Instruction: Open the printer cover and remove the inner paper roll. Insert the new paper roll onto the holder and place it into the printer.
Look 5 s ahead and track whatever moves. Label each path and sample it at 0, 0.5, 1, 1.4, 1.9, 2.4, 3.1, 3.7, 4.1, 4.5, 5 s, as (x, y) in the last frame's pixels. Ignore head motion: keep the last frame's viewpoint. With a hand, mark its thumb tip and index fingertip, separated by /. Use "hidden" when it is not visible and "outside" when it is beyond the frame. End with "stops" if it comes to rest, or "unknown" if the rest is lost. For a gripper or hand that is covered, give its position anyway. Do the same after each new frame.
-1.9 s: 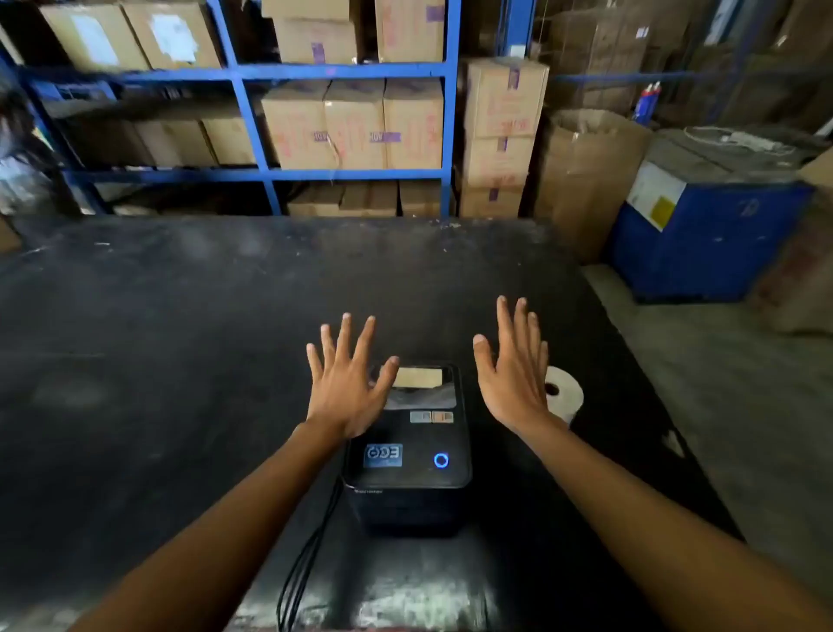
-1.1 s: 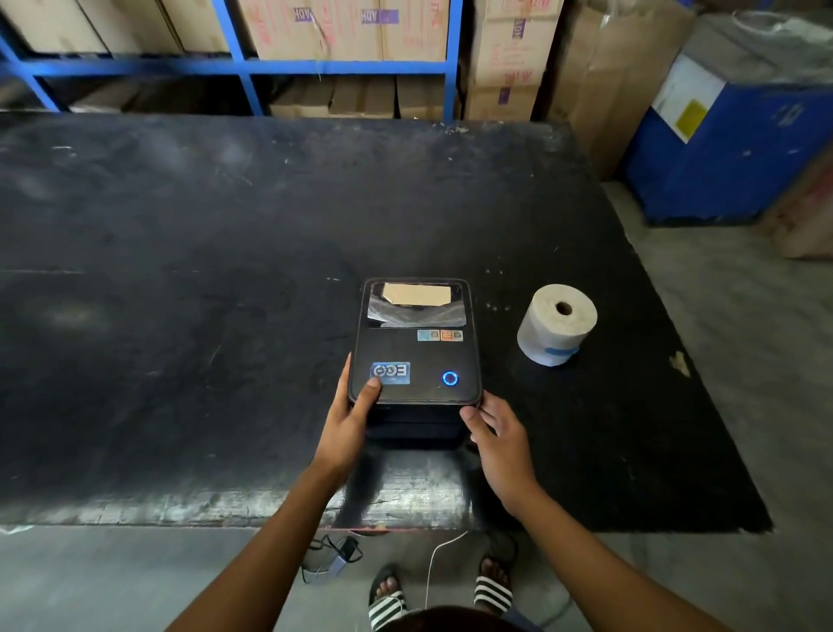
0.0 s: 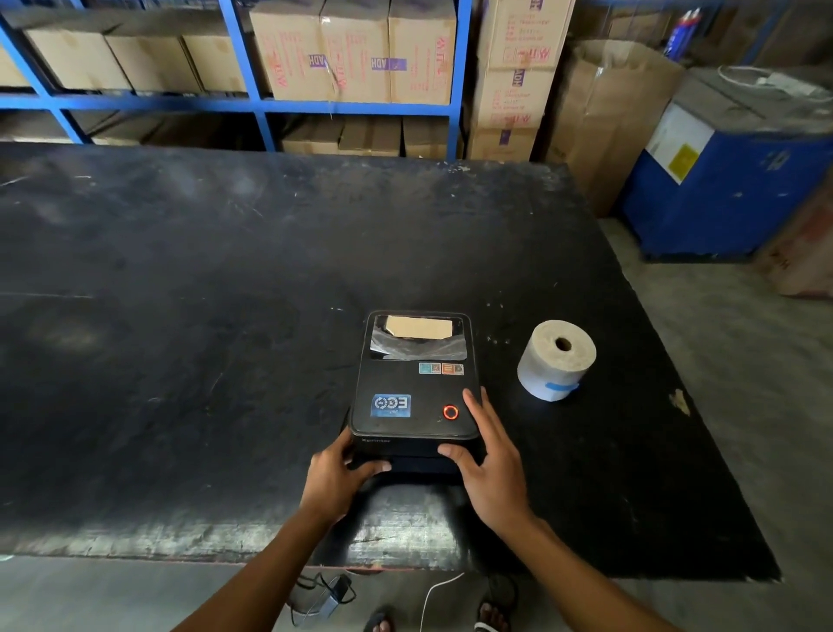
black printer cover: (415, 375) (410, 315) (420, 261) stops
brown cardboard core: hidden (416, 363) (416, 363) (416, 363) (414, 351) (549, 357) (572, 402) (528, 363) (558, 452) stops
black roll spindle: hidden hidden hidden hidden (413, 346) (551, 356) (584, 403) (593, 428) (630, 427) (623, 431) (610, 445)
flat black spindle end guide: hidden (382, 362) (382, 362) (382, 362) (380, 349) (448, 343) hidden hidden hidden hidden hidden
flat black spindle end guide: hidden (451, 362) (451, 362) (451, 362) (451, 348) (593, 383) (608, 426) (596, 474) (630, 471) (620, 471) (657, 437)
left hand: (386, 472)/(375, 434) (386, 469)/(351, 411) (388, 469)/(352, 414) (349, 402)/(345, 381) (383, 358)/(385, 339) (469, 351)/(456, 336) (523, 444)/(503, 440) (523, 351)/(513, 354) (567, 435)/(534, 426) (594, 431)/(567, 409) (600, 432)/(590, 438)
right hand: (440, 447)/(465, 390) (453, 301)/(476, 281) (463, 244)/(462, 247) (473, 348)/(477, 308) (436, 354)/(438, 341) (577, 364)/(565, 369) (596, 411)/(585, 416) (609, 436)/(594, 438) (644, 441)/(631, 442) (632, 437)/(617, 437) (653, 444)/(631, 435)

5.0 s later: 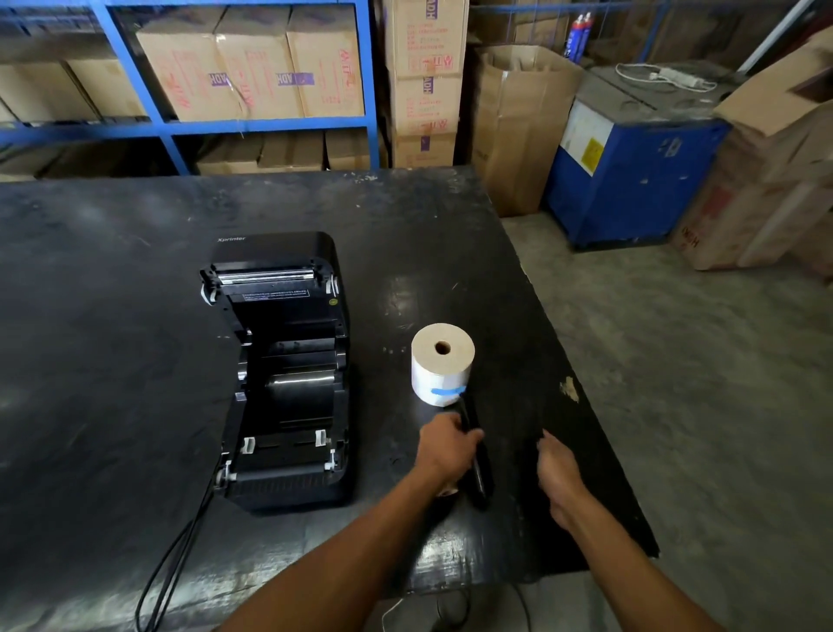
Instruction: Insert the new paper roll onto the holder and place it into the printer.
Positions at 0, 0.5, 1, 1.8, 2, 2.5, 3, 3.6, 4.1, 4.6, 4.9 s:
white paper roll: (441, 364) (441, 364) (449, 366) (435, 363) (425, 371) (411, 380) (387, 379) (386, 401) (382, 407) (368, 405) (378, 411)
black roll spindle: (472, 447) (501, 490) (494, 466) (494, 466) (494, 466) (494, 466) (494, 466) (488, 469) (492, 422) (450, 407) (439, 412)
blue tape strip: (448, 391) (448, 391) (446, 382) (441, 364) (424, 372) (414, 394) (472, 514) (478, 533) stops
left hand: (479, 432)/(471, 440) (495, 459)/(464, 423) (478, 383)/(463, 317) (425, 331)/(419, 319) (412, 324)/(415, 348) (396, 338)/(392, 349) (364, 344)/(362, 353) (364, 371)/(375, 381) (353, 377)/(376, 394) (340, 372)/(357, 379) (352, 377)/(370, 384)
right hand: (535, 437)/(518, 430) (527, 453)/(532, 450) (507, 366)/(483, 377) (456, 323)/(433, 337) (443, 321)/(438, 324) (419, 380)/(422, 371) (465, 505)/(469, 494) (475, 486)/(484, 465) (490, 433)/(496, 425) (466, 405)/(456, 393) (437, 414)/(440, 385)

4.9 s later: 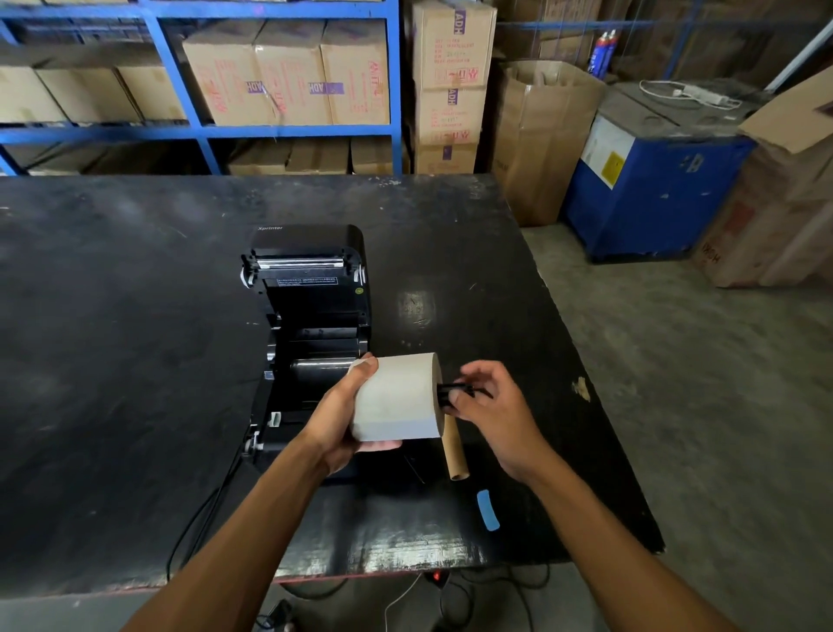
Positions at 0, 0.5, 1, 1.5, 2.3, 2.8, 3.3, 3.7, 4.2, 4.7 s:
white paper roll: (396, 396) (383, 400) (387, 389) (392, 381) (387, 382) (396, 376) (451, 360) (496, 349) (516, 373) (505, 384)
black roll spindle: (456, 392) (427, 392) (431, 379) (433, 369) (430, 369) (448, 355) (466, 343) (478, 334) (503, 355) (481, 369)
flat black spindle end guide: (415, 465) (415, 465) (415, 465) (415, 465) (415, 465) (415, 465) (415, 465) (415, 465) (434, 418) (457, 360)
flat black spindle end guide: hidden hidden (516, 449) (437, 365) (435, 367) (445, 375) hidden hidden hidden hidden
left hand: (375, 359)/(390, 368) (359, 369)/(375, 379) (360, 360)/(376, 365) (364, 354)/(376, 349) (360, 358)/(370, 347) (377, 349)/(370, 328) (446, 335)/(405, 306) (412, 342)/(415, 335) (427, 454)/(396, 424) (471, 366)/(453, 341)
right hand: (452, 397)/(456, 370) (515, 409)/(516, 388) (509, 452)/(519, 429) (441, 381)/(441, 345) (436, 378)/(436, 346) (450, 361)/(430, 353) (479, 349)/(473, 337) (539, 350)/(512, 352) (556, 373)/(526, 377) (535, 381)/(505, 389)

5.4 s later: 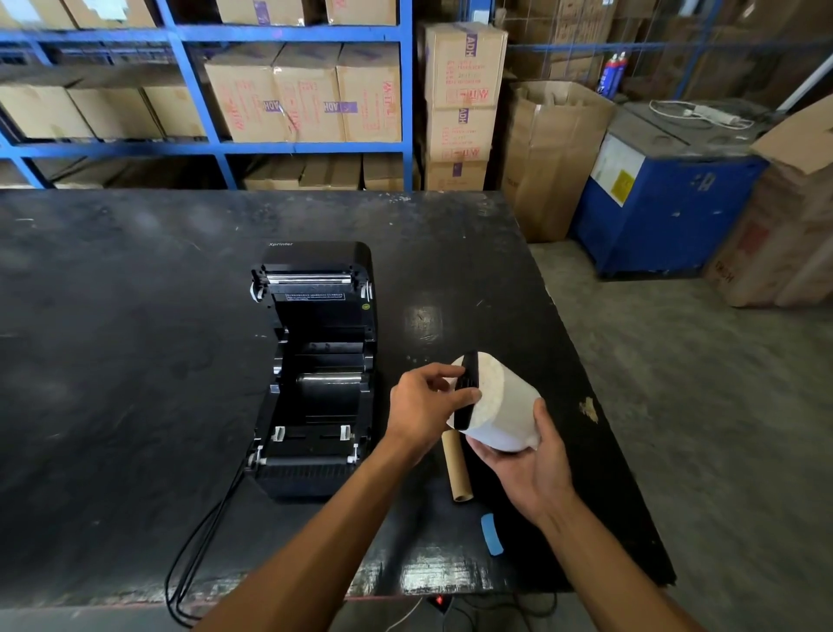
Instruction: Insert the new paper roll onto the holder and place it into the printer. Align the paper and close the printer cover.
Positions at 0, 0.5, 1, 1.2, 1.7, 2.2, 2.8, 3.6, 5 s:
white paper roll: (496, 401) (454, 378) (352, 348) (336, 357) (346, 373) (340, 380) (338, 385) stops
flat black spindle end guide: (466, 390) (401, 371) (264, 335) (248, 337) (270, 349) (262, 358) (264, 367) hidden hidden
left hand: (477, 391)/(464, 370) (434, 370)/(404, 351) (307, 362)/(299, 324) (285, 370)/(280, 327) (300, 389)/(280, 344) (290, 397)/(275, 361) (288, 399)/(273, 367) (284, 403)/(272, 411) (286, 405)/(280, 411)
right hand: (530, 398)/(504, 403) (477, 370)/(472, 356) (352, 344)/(366, 315) (332, 365)/(344, 327) (336, 379)/(357, 358) (325, 385)/(346, 361) (326, 388)/(348, 368) (327, 399)/(342, 393) (336, 402)/(341, 408)

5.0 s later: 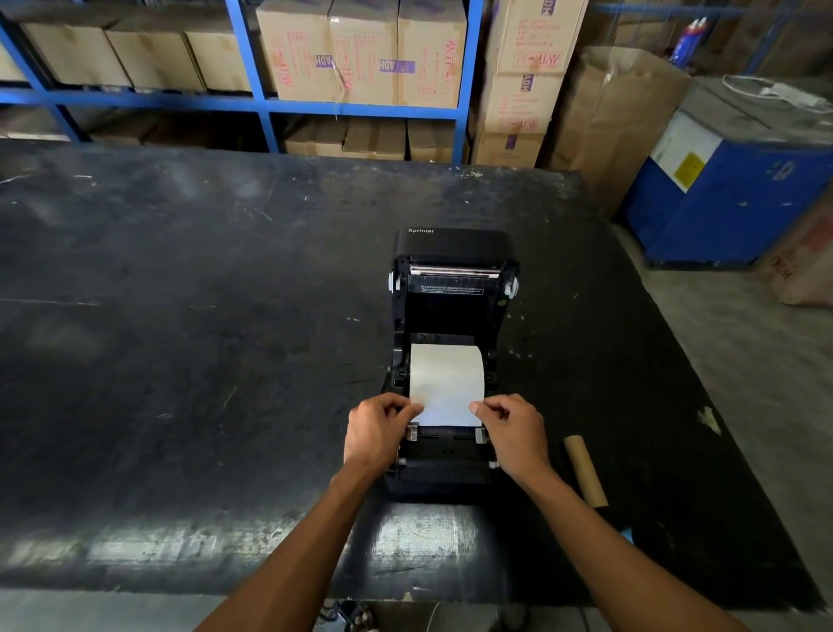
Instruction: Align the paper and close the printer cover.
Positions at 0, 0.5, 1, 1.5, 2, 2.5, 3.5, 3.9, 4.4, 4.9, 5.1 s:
black printer cover: (453, 272) (453, 272) (453, 272) (453, 272) (453, 272) (453, 272) (453, 272) (453, 272) (447, 283) (449, 386) (448, 391)
left hand: (420, 404)/(416, 410) (418, 412)/(414, 420) (422, 414)/(411, 419) (420, 413)/(411, 418) (422, 416)/(411, 419) (428, 486)/(435, 469) (395, 446)/(378, 407) (395, 448)/(385, 414) (396, 448)/(386, 416) (365, 397)/(401, 427) (391, 405)/(415, 428)
right hand: (472, 404)/(475, 410) (472, 412)/(477, 420) (474, 418)/(495, 433) (474, 422)/(491, 428) (474, 444)/(468, 442) (477, 471)/(477, 473) (472, 554)/(475, 556) (542, 267)/(536, 277) (500, 246)/(502, 257) (517, 417)/(522, 383) (511, 433)/(521, 398)

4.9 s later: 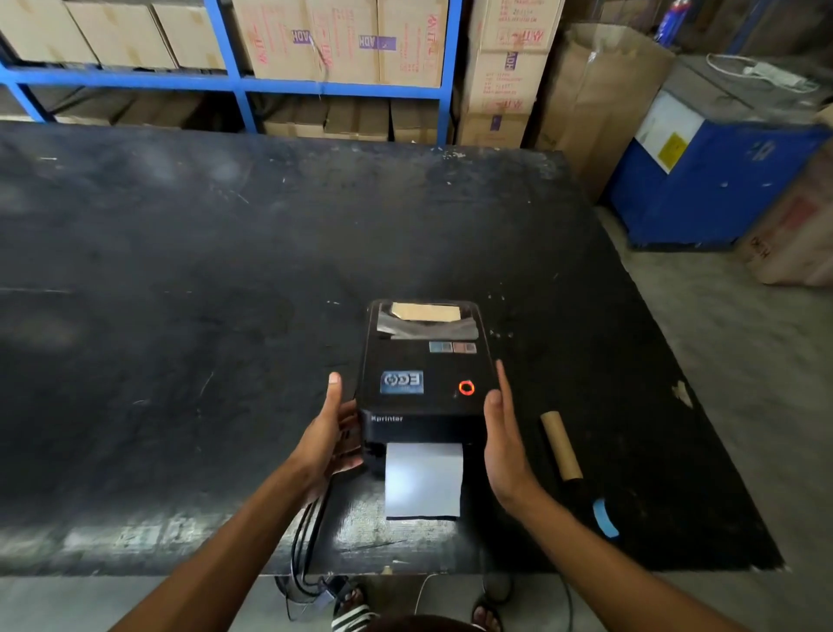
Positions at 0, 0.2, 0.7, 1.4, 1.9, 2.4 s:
left hand: (340, 377)/(378, 407) (365, 383)/(391, 407) (376, 408)/(388, 421) (373, 408)/(387, 416) (378, 421)/(390, 421) (378, 418)/(392, 418)
right hand: (490, 393)/(497, 361) (485, 409)/(496, 375) (468, 423)/(459, 412) stops

